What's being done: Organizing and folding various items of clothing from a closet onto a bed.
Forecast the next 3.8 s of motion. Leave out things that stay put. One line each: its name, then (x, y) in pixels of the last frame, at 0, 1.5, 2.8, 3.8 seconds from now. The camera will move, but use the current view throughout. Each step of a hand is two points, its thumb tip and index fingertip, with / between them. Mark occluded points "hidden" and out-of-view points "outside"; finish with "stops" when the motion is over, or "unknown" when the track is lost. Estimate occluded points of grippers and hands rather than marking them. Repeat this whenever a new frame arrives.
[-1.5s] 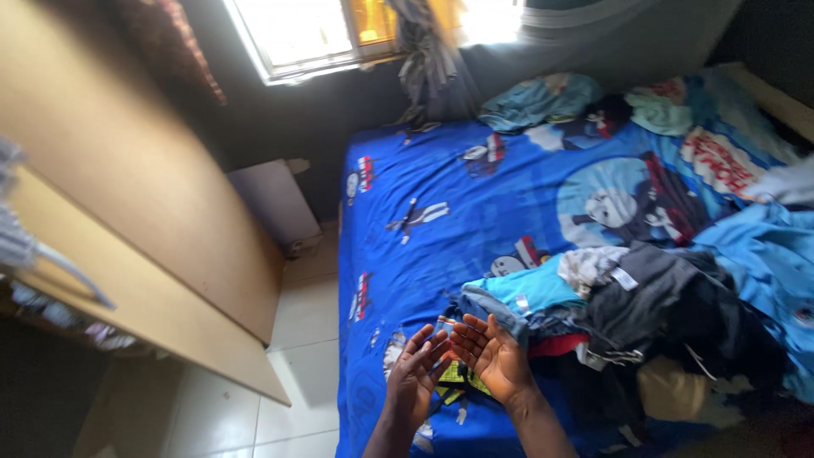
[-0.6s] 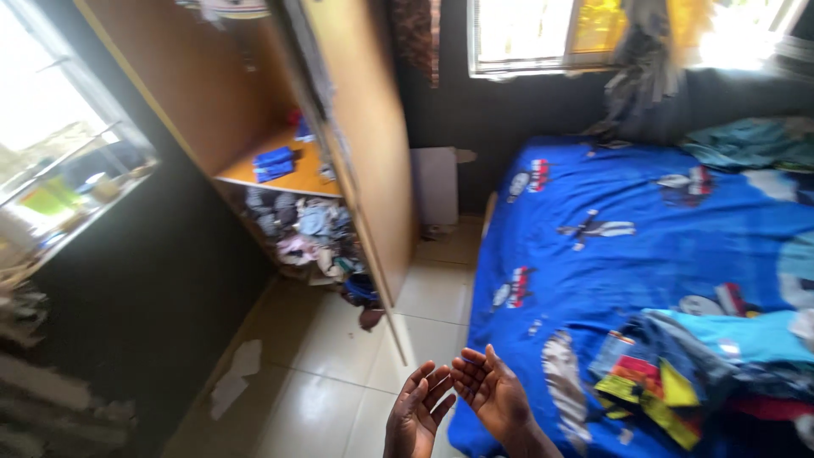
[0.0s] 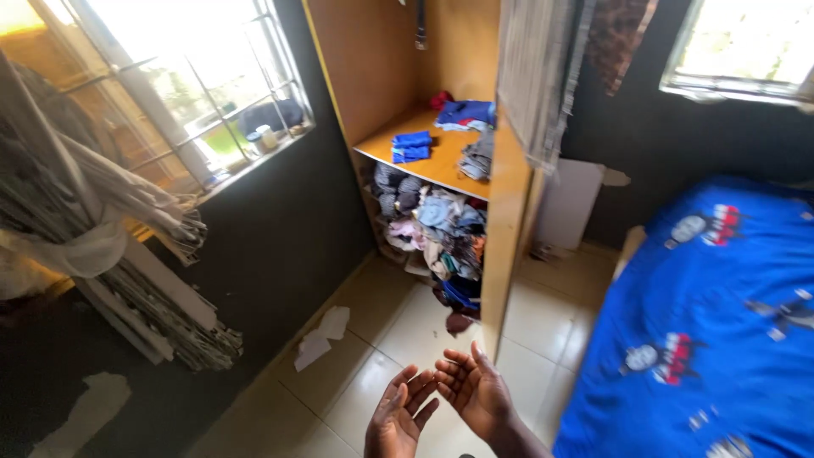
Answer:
grey folded shorts: (477, 158) (477, 158) (473, 140) (419, 112)
left hand: (401, 384)/(412, 368) (356, 179)/(368, 181) (384, 107)/(393, 111) (409, 103)/(419, 112)
right hand: (478, 343)/(448, 353) (386, 163)/(378, 167) (459, 151)/(464, 138) (408, 125)/(431, 128)

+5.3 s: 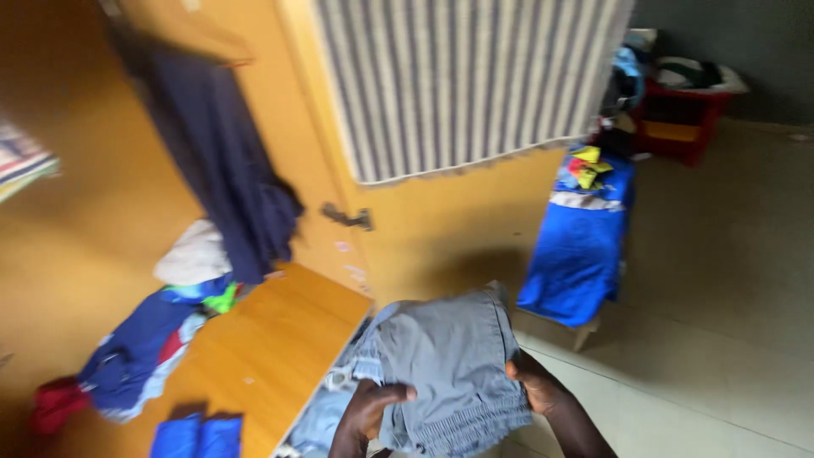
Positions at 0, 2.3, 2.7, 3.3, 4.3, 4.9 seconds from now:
grey folded shorts: (448, 371) (710, 172) (719, 120) (719, 72) (654, 56) (622, 39)
left hand: (404, 391)/(409, 382) (718, 155)/(695, 152) (730, 90)/(712, 88) (733, 39)/(712, 48) (667, 25)/(655, 36) (639, 8)/(628, 15)

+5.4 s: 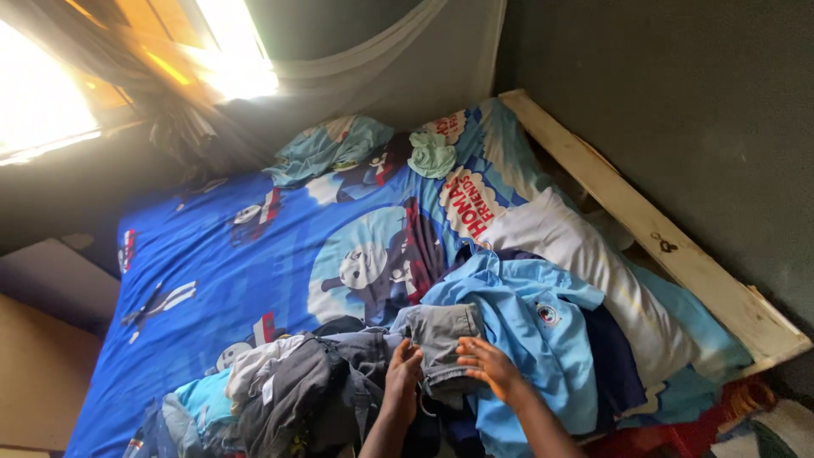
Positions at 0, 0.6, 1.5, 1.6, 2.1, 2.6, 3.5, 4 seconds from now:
left hand: (419, 351)/(412, 340) (388, 356)/(389, 340) outside outside outside outside outside outside
right hand: (468, 344)/(459, 340) (464, 321)/(435, 331) outside outside outside outside outside outside

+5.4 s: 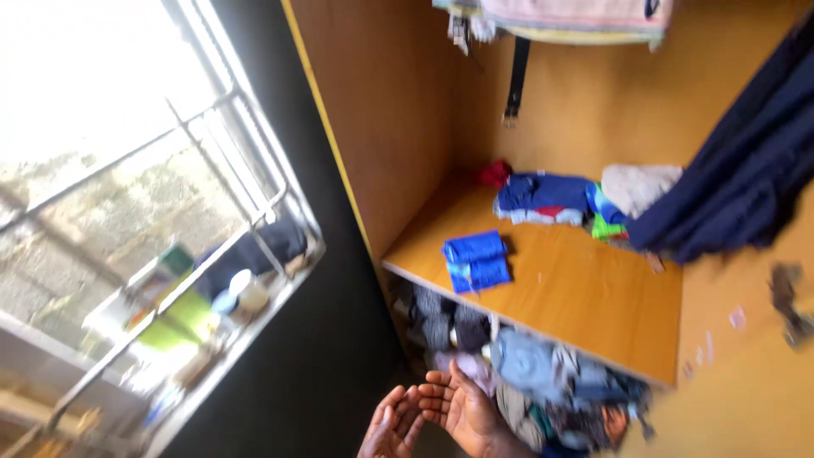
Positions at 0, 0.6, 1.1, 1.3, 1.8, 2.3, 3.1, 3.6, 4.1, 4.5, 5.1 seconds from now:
bright blue folded garment: (477, 262) (477, 262) (475, 260) (478, 255) (467, 267) (472, 262) (473, 264) (471, 264) (460, 259) (468, 260) (469, 258)
navy and red garment: (544, 195) (544, 195) (544, 195) (544, 195) (544, 195) (544, 195) (532, 196) (506, 210) (501, 217) (500, 222) (531, 229)
light blue striped garment: (537, 218) (537, 218) (537, 218) (537, 218) (537, 218) (537, 218) (505, 218) (489, 227) (477, 242) (489, 237) (505, 212)
left hand: (385, 412)/(399, 392) (415, 275)/(428, 270) (422, 244)/(434, 246) (432, 250)/(442, 253) (460, 291)/(463, 271) (465, 278)/(467, 260) (466, 282)/(469, 264) (466, 283)/(470, 265) (463, 279)/(469, 260) (464, 278)/(469, 261) (449, 248)/(437, 235)
right hand: (460, 364)/(433, 378) (460, 239)/(456, 246) (450, 272)/(460, 247) (465, 264)/(464, 246) (470, 273)/(461, 264) (493, 235)/(496, 230) (535, 212)/(531, 207) (502, 222)/(504, 216) (490, 261)/(502, 222) (506, 242)/(514, 229) (539, 215)/(541, 214)

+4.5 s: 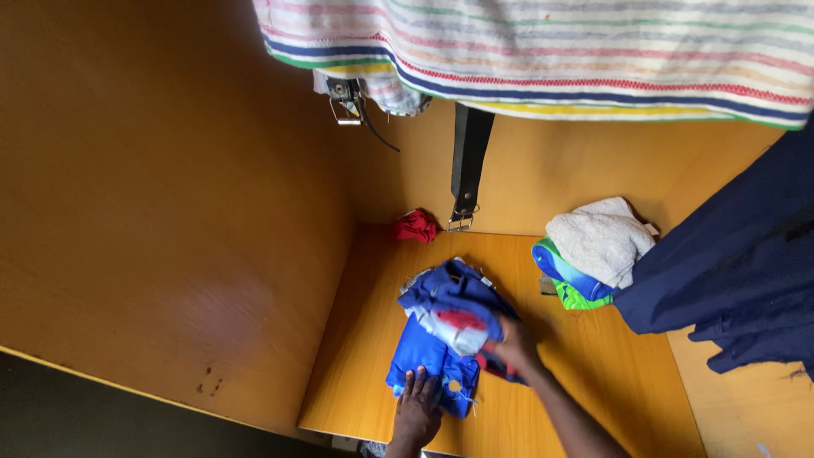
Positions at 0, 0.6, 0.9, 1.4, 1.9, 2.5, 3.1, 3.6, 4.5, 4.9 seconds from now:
bright blue folded garment: (430, 366) (437, 376) (434, 395) (430, 400) (426, 388) (441, 347) (483, 442) outside outside outside
navy and red garment: (460, 309) (514, 326) (482, 328) (471, 331) (478, 327) (493, 353) (520, 422) outside outside hidden
light blue striped garment: (450, 332) (469, 303) (433, 347) (435, 374) (448, 340) (452, 335) (452, 335) (452, 335) (452, 335) hidden
left hand: (440, 411)/(437, 379) (409, 380)/(384, 363) (423, 395)/(406, 391) (424, 396)/(418, 395) (408, 397)/(407, 394) (460, 386)/(444, 373) (470, 408)/(507, 405) (472, 444)/(506, 432) outside outside
right hand: (481, 342)/(484, 318) (525, 312)/(522, 302) (513, 313)/(513, 310) (465, 390)/(465, 331) (496, 351)/(491, 335) (486, 378)/(486, 352) (545, 409)/(517, 391) (549, 450)/(522, 421) outside unknown

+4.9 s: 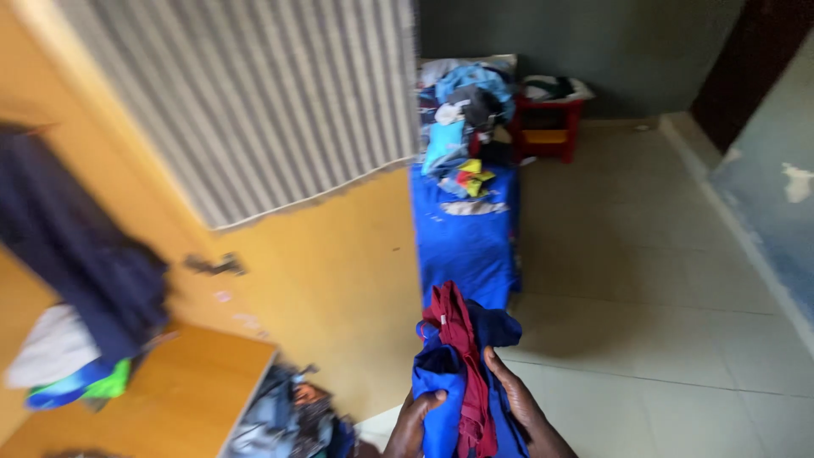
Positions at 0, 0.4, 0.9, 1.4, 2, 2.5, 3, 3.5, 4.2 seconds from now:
bright blue folded garment: (439, 394) (510, 358) (548, 252) (584, 185) (559, 145) (512, 146) (477, 129) (477, 143) (477, 143)
navy and red garment: (476, 369) (544, 340) (585, 249) (615, 188) (572, 145) (513, 146) (446, 125) (446, 147) (446, 147)
left hand: (440, 397)/(442, 364) (518, 335)/(531, 333) (552, 222)/(564, 224) (592, 153)/(601, 161) (568, 110)/(573, 112) (521, 105)/(526, 109) (494, 78)/(480, 85) (486, 107)/(477, 117) (504, 97)/(495, 100)
right hand: (490, 350)/(453, 358) (579, 330)/(562, 326) (617, 219)/(593, 222) (654, 142)/(623, 150) (609, 92)/(587, 107) (535, 104)/(525, 115) (485, 94)/(476, 105) (493, 94)/(485, 102) (496, 86)/(494, 97)

